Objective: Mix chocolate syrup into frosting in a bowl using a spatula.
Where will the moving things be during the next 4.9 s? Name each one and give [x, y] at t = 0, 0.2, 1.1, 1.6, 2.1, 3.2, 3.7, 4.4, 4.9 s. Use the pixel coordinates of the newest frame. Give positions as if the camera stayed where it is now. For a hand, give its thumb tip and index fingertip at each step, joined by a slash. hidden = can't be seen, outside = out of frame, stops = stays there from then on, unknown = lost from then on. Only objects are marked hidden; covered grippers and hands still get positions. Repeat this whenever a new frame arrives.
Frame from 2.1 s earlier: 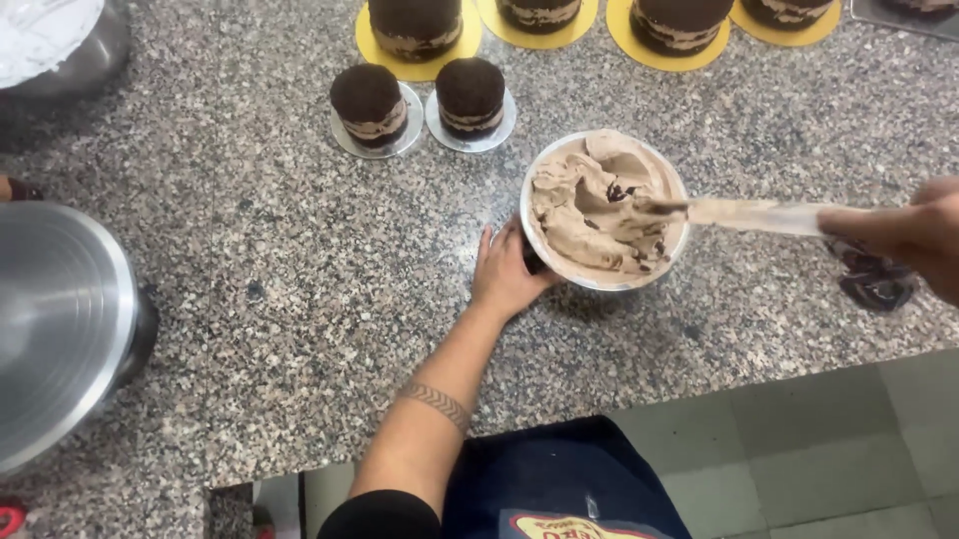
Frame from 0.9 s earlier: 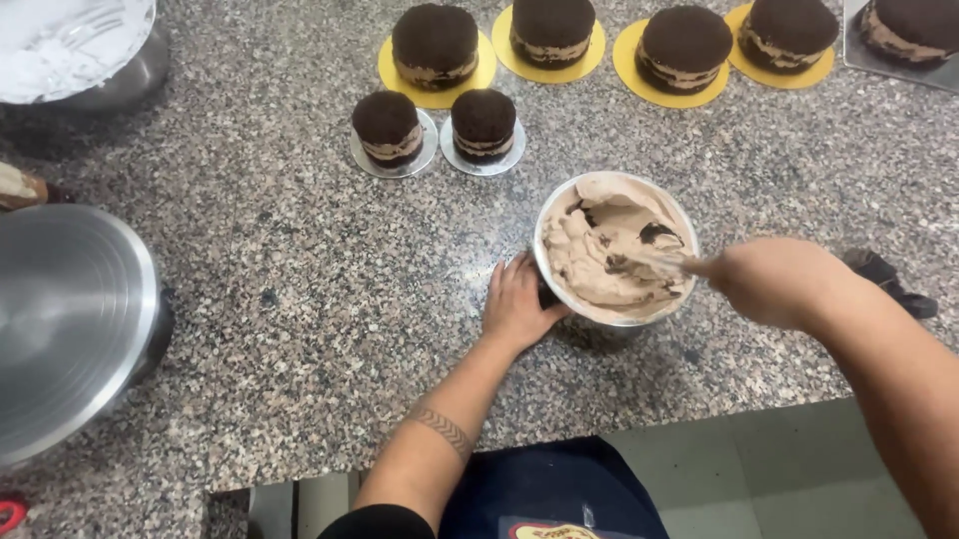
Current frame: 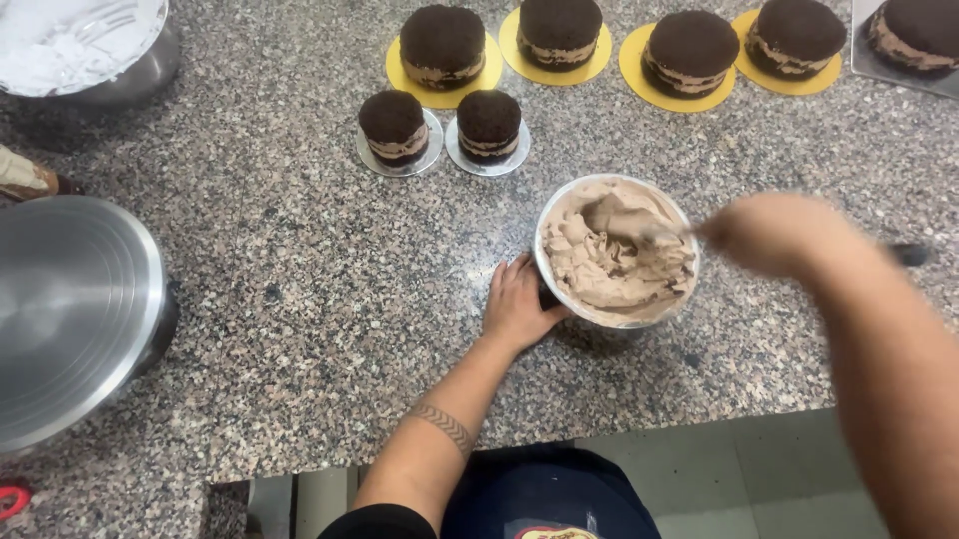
long metal icing spatula: [677, 234] [720, 254] [739, 241] [742, 270] [711, 291] [652, 319] [711, 290] [705, 288] [632, 320]
left hand: [572, 307]/[540, 254] [574, 309]/[541, 255] [568, 299]/[541, 256] [571, 314]/[542, 246] [584, 322]/[545, 245] [595, 334]/[553, 238] [580, 336]/[533, 241] [577, 338]/[532, 242] [581, 326]/[555, 242]
right hand: [734, 241]/[712, 235] [769, 266]/[732, 255] [810, 249]/[749, 241] [813, 303]/[780, 287] [736, 327]/[729, 313] [695, 342]/[686, 312] [719, 323]/[725, 310] [719, 327]/[687, 300] [683, 341]/[671, 314]

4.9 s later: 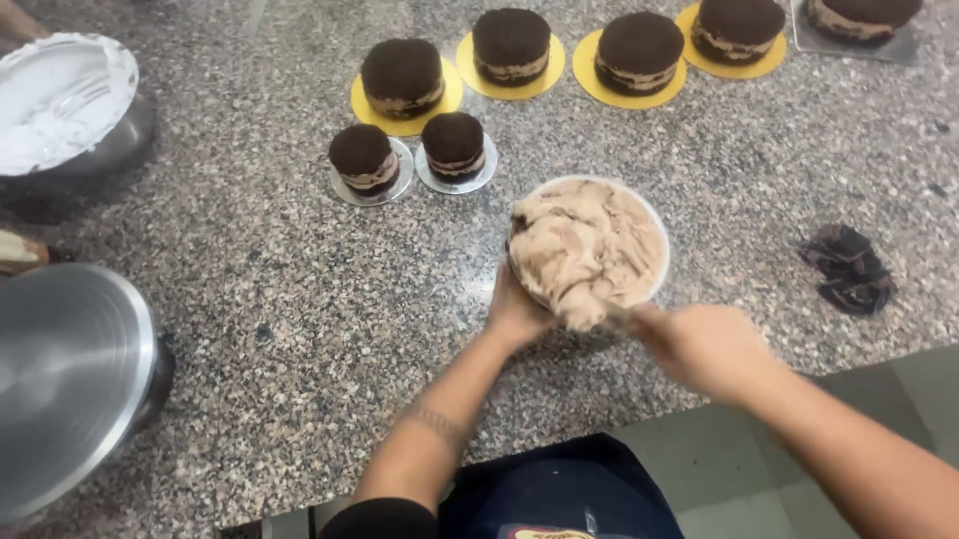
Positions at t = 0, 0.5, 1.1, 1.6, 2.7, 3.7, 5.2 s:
long metal icing spatula: [614, 316] [672, 275] [682, 276] [640, 303] [648, 280] [604, 317] [627, 272]
bowl of chocolate frosting: [589, 252] [591, 251] [595, 263] [592, 251] [584, 240] [588, 256] [563, 238]
left hand: [571, 328]/[534, 250] [566, 338]/[523, 252] [566, 346]/[516, 255] [576, 340]/[533, 254] [554, 330]/[514, 251] [575, 317]/[545, 262] [554, 332]/[496, 248]
right hand: [664, 330]/[652, 306] [694, 309]/[669, 289] [688, 308]/[671, 285] [674, 315]/[660, 300] [674, 303]/[659, 284] [654, 317]/[628, 296] [646, 303]/[630, 284]

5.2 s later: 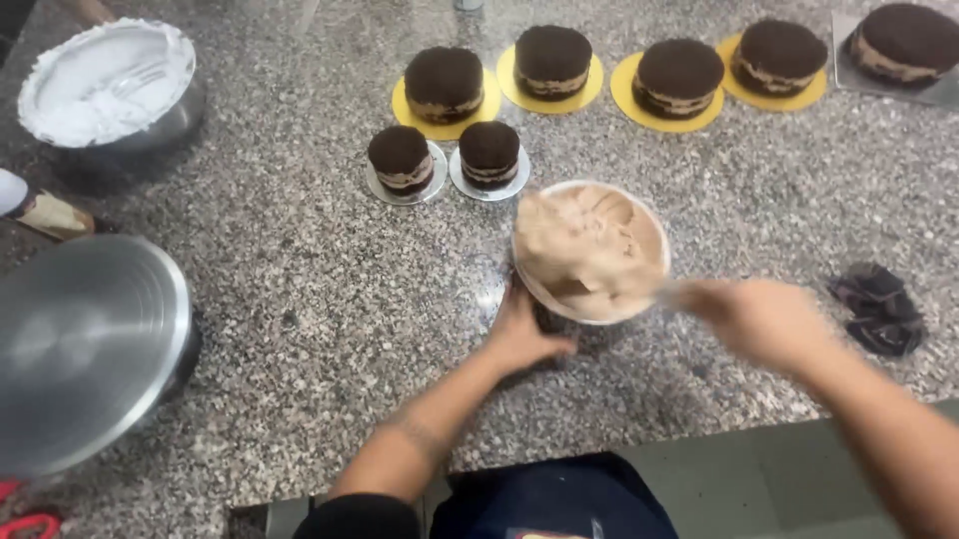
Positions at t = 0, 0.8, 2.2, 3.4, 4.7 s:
long metal icing spatula: [656, 290] [616, 311] [618, 318] [671, 271] [634, 296]
left hand: [577, 346]/[524, 259] [584, 321]/[553, 259] [591, 325]/[544, 248] [571, 333]/[518, 252] [590, 320]/[543, 244]
right hand: [674, 322]/[658, 303] [679, 316]/[649, 293] [667, 314]/[648, 302] [680, 308]/[667, 292] [659, 304]/[637, 291]

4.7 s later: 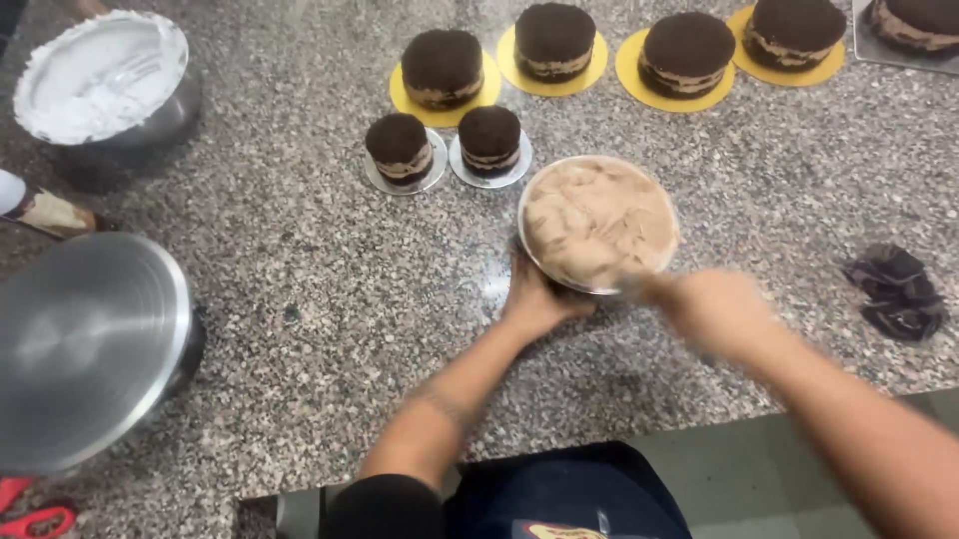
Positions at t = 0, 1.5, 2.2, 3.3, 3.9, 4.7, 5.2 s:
long metal icing spatula: [635, 284] [663, 244] [674, 292] [644, 344] [701, 301] [641, 346] [726, 312]
bowl of chocolate frosting: [598, 226] [592, 227] [587, 222] [574, 217] [565, 218] [546, 219] [551, 259]
left hand: [590, 309]/[542, 231] [563, 291]/[520, 236] [520, 273]/[503, 250] [468, 275]/[495, 270] [452, 260]/[498, 251] [460, 279]/[498, 258] [412, 262]/[458, 252]
right hand: [660, 293]/[639, 279] [718, 273]/[686, 243] [755, 376]/[735, 338] [718, 385]/[708, 359] [781, 370]/[740, 322] [719, 392]/[697, 370] [782, 376]/[755, 336]

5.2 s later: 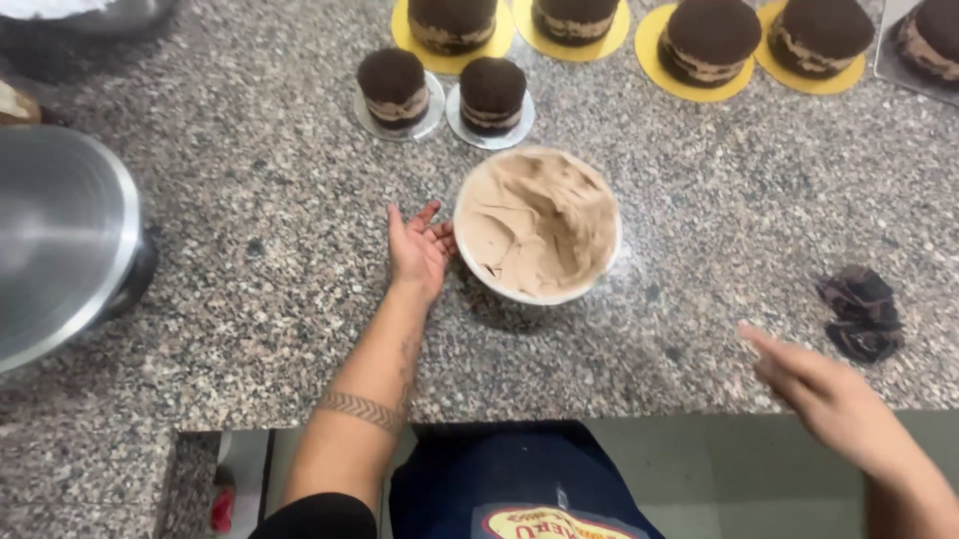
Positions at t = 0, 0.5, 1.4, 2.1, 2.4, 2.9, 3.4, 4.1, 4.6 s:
long metal icing spatula: [701, 304] [605, 287] [619, 255] [668, 256] [630, 265] [719, 242] [652, 265] [677, 264] [671, 270]
bowl of chocolate frosting: [536, 226] [543, 213] [551, 195] [583, 203] [581, 205] [586, 209] [583, 216] [588, 235] [597, 226]
left hand: [391, 207]/[441, 204] [427, 242]/[476, 232] [395, 230]/[441, 223] [488, 249]/[549, 268] [477, 248]/[530, 265] [512, 280]/[510, 260] [563, 299]/[521, 209] [548, 305]/[511, 204] [556, 302]/[528, 210]
right hand: [743, 374]/[724, 331] [666, 367]/[650, 326] [687, 321]/[663, 281] [701, 313]/[685, 283] [726, 312]/[695, 285] [811, 268]/[769, 242] [674, 292]/[672, 273] [692, 295]/[678, 270] [679, 310]/[656, 281]

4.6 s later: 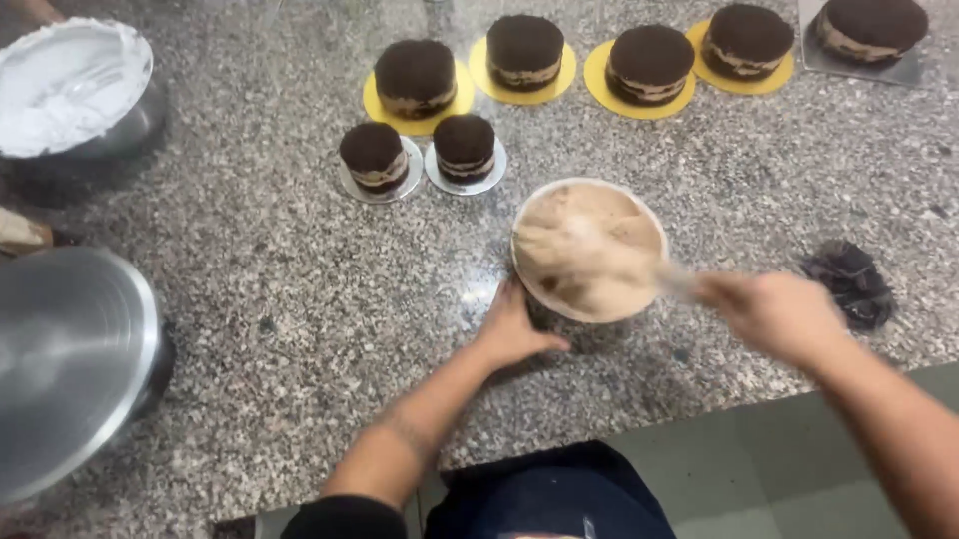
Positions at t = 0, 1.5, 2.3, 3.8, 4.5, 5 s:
long metal icing spatula: [667, 279] [691, 281] [692, 278] [746, 316] [696, 304] [751, 315]
bowl of chocolate frosting: [590, 250] [607, 261] [609, 251] [597, 226] [599, 217] [599, 217]
left hand: [567, 328]/[524, 248] [577, 341]/[531, 257] [584, 335]/[542, 246] [548, 284]/[504, 249] [549, 408]/[513, 371] outside/[550, 509]
right hand: [683, 314]/[656, 291] [705, 318]/[684, 296] [695, 321]/[674, 300] [794, 383]/[773, 341] [768, 353]/[752, 329] [833, 389]/[799, 349]

